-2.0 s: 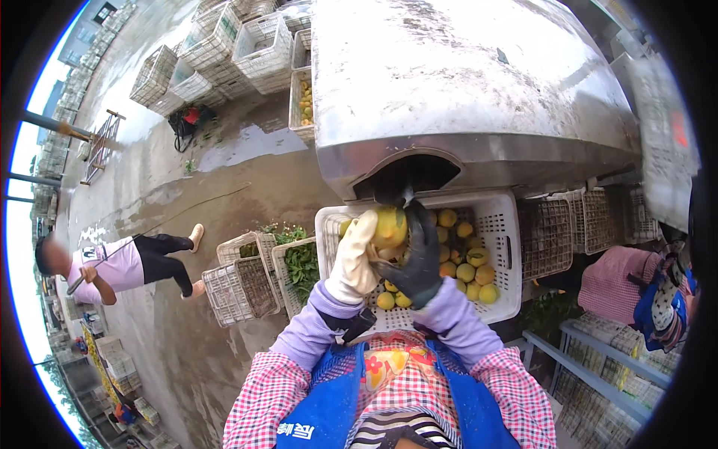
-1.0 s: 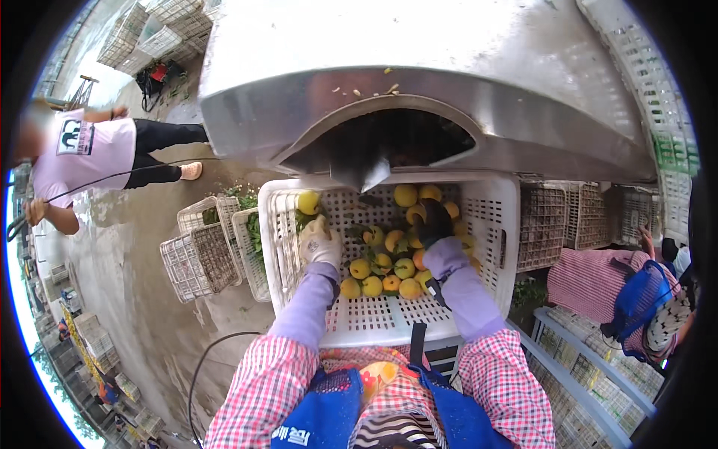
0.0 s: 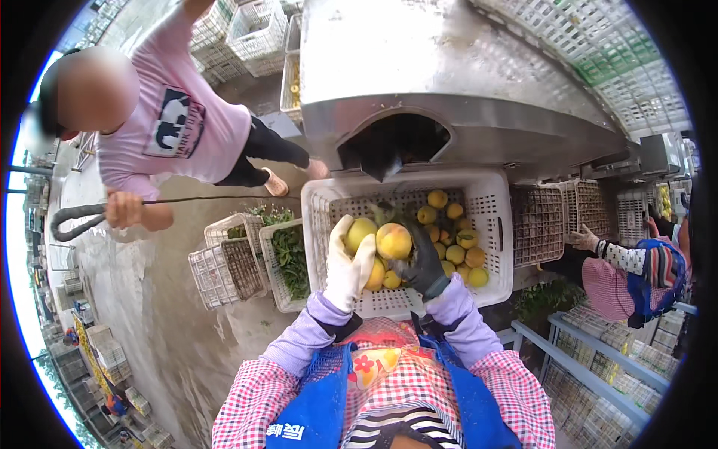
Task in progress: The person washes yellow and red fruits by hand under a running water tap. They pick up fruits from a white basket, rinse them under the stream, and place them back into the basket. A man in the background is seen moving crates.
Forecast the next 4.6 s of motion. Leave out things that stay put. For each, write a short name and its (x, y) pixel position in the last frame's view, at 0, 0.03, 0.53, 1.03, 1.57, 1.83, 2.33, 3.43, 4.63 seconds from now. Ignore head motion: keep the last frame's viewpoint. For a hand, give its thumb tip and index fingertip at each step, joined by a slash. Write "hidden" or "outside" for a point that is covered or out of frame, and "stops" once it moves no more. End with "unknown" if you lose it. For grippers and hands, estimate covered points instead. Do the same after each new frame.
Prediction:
yellow peach with red blush: (393, 241) (391, 244) (385, 188) hidden hidden hidden hidden hidden hidden
yellow-green peach: (360, 235) (357, 234) (334, 217) (353, 214) (340, 216) (354, 206) (382, 185) hidden hidden
golden yellow peach: (374, 273) (372, 275) (343, 262) (351, 268) (341, 269) (346, 266) (357, 260) (378, 170) hidden
green leafy sprig: (383, 213) (380, 215) (366, 235) (371, 229) (326, 225) (224, 247) hidden hidden hidden
left hand: (371, 238)/(349, 218) (368, 238)/(345, 217) (337, 221)/(328, 201) (340, 226)/(357, 208) (331, 220)/(332, 195) (319, 224)/(326, 204) (334, 209)/(346, 191) (338, 196)/(345, 182) (400, 231)/(389, 221)
right hand: (388, 263)/(398, 221) (385, 266)/(398, 221) (372, 205)/(398, 167) (358, 238)/(378, 189) (335, 241)/(317, 225) (296, 273)/(291, 221) (364, 203)/(392, 170) (368, 182)/(396, 153) (421, 226)/(425, 211)

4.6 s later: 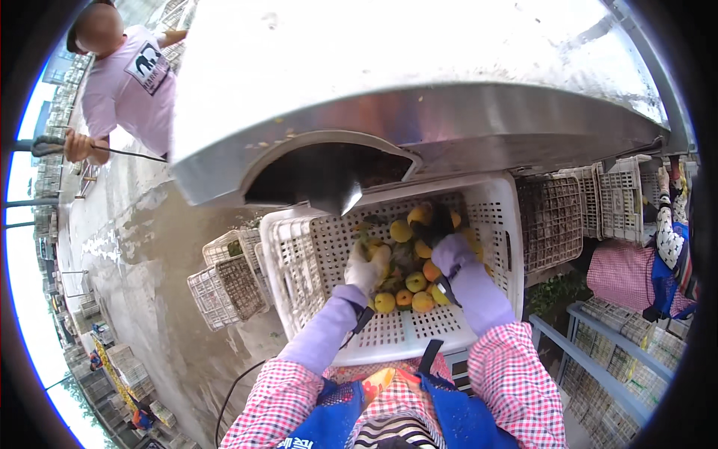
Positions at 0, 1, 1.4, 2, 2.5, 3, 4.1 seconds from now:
yellow peach: (421, 217) (327, 161) hidden hidden hidden hidden hidden
yellow peach with leaf: (374, 247) (289, 260) (324, 270) hidden hidden hidden hidden
green and red peach: hidden (298, 310) (301, 312) (308, 271) (321, 249) hidden hidden
left hand: (385, 251)/(373, 239) (275, 265)/(297, 240) (291, 254)/(311, 233) (278, 241)/(291, 221) (289, 238)/(304, 214) (297, 249)/(310, 236) (341, 278)/(339, 262)
right hand: (411, 239)/(416, 220) (296, 197)/(324, 151) (321, 304)/(323, 231) (298, 191)/(325, 145) (309, 272)/(332, 217) (305, 203)/(321, 157) (371, 314)/(385, 254)

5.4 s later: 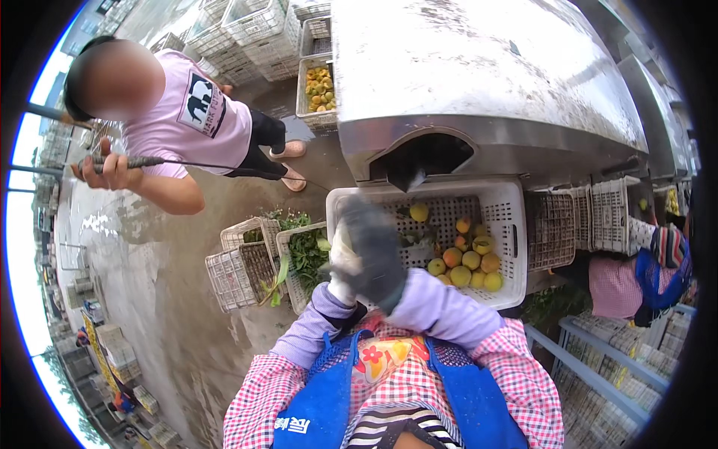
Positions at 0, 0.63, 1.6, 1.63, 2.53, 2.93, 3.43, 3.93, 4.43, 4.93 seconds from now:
yellow-green peach: hidden (379, 256) (402, 180) (400, 174) hidden hidden hidden hidden hidden hidden
yellow peach with red blush: hidden hidden hidden hidden hidden (454, 222) (438, 235) (403, 156) hidden hidden
yellow-green peach: hidden hidden hidden hidden hidden hidden (409, 236) (370, 222) (397, 214) (401, 191)
yellow peach: hidden hidden hidden hidden hidden hidden (405, 273) (367, 256) (379, 262) (382, 239)
left hand: (381, 237)/(350, 207) (375, 219)/(367, 201) (368, 206)/(373, 190) (363, 207)/(368, 191) (434, 228)/(430, 220) (443, 272)/(433, 261) (418, 241)/(409, 222) (368, 220)/(367, 204) (380, 223)/(391, 211) (378, 205)/(386, 197)
right hand: (332, 254)/(341, 220) (391, 172)/(411, 150) (388, 196)/(410, 167) (388, 186)/(407, 160) (463, 230)/(464, 219) (455, 229)/(456, 209) (425, 255)/(437, 220) (387, 165)/(416, 138) (392, 237)/(406, 192) (391, 209)/(419, 168)

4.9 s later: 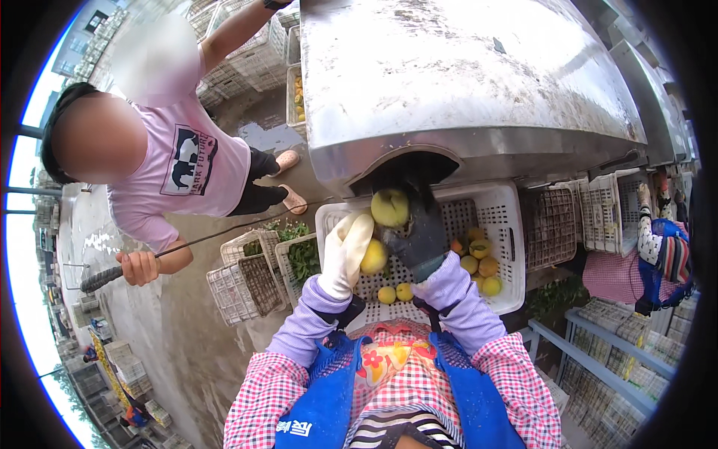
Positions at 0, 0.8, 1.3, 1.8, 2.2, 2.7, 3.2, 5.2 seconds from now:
yellow peach: (372, 257) (385, 237) hidden hidden hidden hidden hidden hidden
large yellow peach with red tip: hidden hidden hidden hidden (430, 266) (399, 225) (392, 180) hidden
yellow-green peach: hidden hidden hidden hidden (408, 269) (361, 236) (355, 238) hidden
golden yellow peach: hidden hidden hidden hidden (404, 291) (379, 275) (363, 273) (388, 235)
left hand: (367, 223)/(376, 214) (367, 219)/(384, 209) (388, 263)/(377, 246) (413, 303)/(414, 278) (414, 267)/(414, 258) (367, 236)/(357, 210) (345, 235)/(355, 223) (374, 217)/(390, 205)
right hand: (381, 226)/(407, 183) (374, 257)/(393, 209) (389, 188)/(399, 160) (434, 261)/(436, 248) (430, 268)/(427, 244) (375, 253)/(426, 196) (376, 196)/(397, 162) (376, 250)/(404, 204)

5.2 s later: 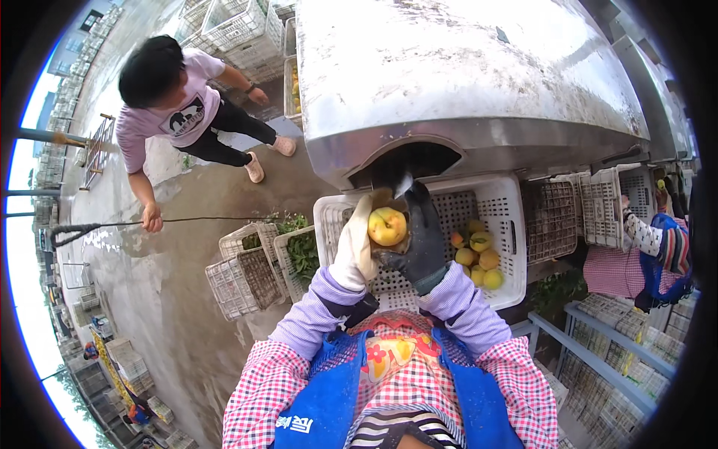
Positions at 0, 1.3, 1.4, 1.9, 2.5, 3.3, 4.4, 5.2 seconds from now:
yellow peach: hidden hidden hidden hidden (474, 248) (427, 273) (386, 158) hidden
yellow peach with leaf: hidden hidden hidden hidden hidden (390, 256) (332, 248) (386, 219)
left hand: (372, 208)/(388, 196) (463, 284)/(466, 260) (474, 287)/(479, 263) (393, 257)/(396, 243) (422, 267)/(426, 245) (398, 257)/(376, 238) (340, 250)/(319, 223) (362, 217)/(371, 208)
right hand: (376, 243)/(403, 194) (509, 264)/(519, 259) (507, 263)/(518, 258) (505, 265)/(519, 254) (459, 260)/(463, 250) (418, 294)/(434, 241) (370, 181)/(400, 149) (370, 237)/(400, 192)

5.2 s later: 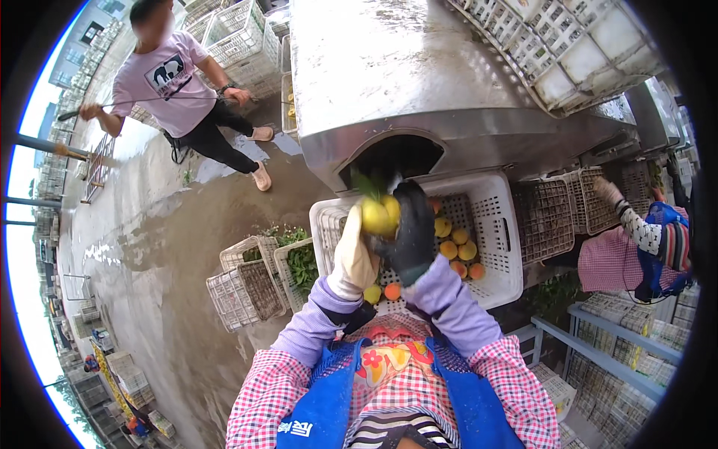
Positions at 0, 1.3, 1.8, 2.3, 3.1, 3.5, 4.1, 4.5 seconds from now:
green and red peach: hidden (417, 246) (384, 197) hidden hidden hidden hidden hidden
red and yellow peach: hidden (390, 238) (351, 227) (370, 226) hidden hidden hidden hidden
yellow peach: hidden (398, 271) (361, 264) (364, 268) (363, 234) (390, 235) (378, 172) hidden
left hand: (356, 212)/(365, 204) (397, 239)/(385, 225) (352, 231)/(340, 208) (347, 228)/(359, 208) (343, 206)/(346, 202) (358, 208)/(372, 195) (338, 208)/(348, 202) (400, 241)/(390, 227)
right hand: (365, 234)/(392, 189) (409, 254)/(417, 219) (374, 208)/(401, 167) (367, 253)/(380, 195) (359, 188)/(368, 156) (376, 260)/(394, 210) (364, 182)/(387, 153) (440, 202)/(444, 188)

